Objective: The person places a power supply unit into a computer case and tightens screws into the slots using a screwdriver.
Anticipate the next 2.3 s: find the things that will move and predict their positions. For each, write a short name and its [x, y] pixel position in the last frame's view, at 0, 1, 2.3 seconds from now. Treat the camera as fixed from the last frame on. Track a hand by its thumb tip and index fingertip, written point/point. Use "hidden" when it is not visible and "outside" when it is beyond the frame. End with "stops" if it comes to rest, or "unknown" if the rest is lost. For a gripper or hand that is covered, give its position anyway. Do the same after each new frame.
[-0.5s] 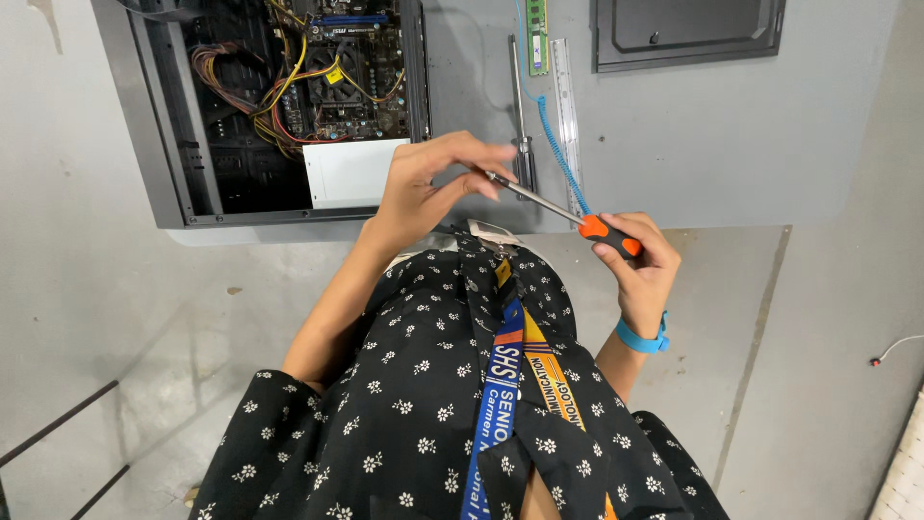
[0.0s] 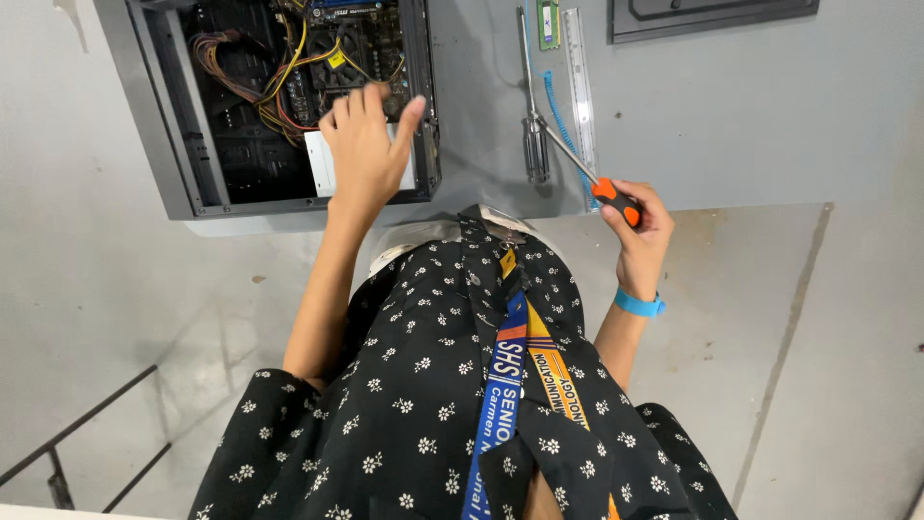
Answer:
orange and black screwdriver: [599, 186] [534, 181] [511, 176]
small screw: [536, 117] [452, 146] [429, 147]
left hand: [421, 105]/[393, 96] [395, 154]/[394, 115] [382, 153]/[381, 125]
right hand: [603, 206]/[615, 185] [541, 195]/[547, 181] [517, 190]/[521, 175]

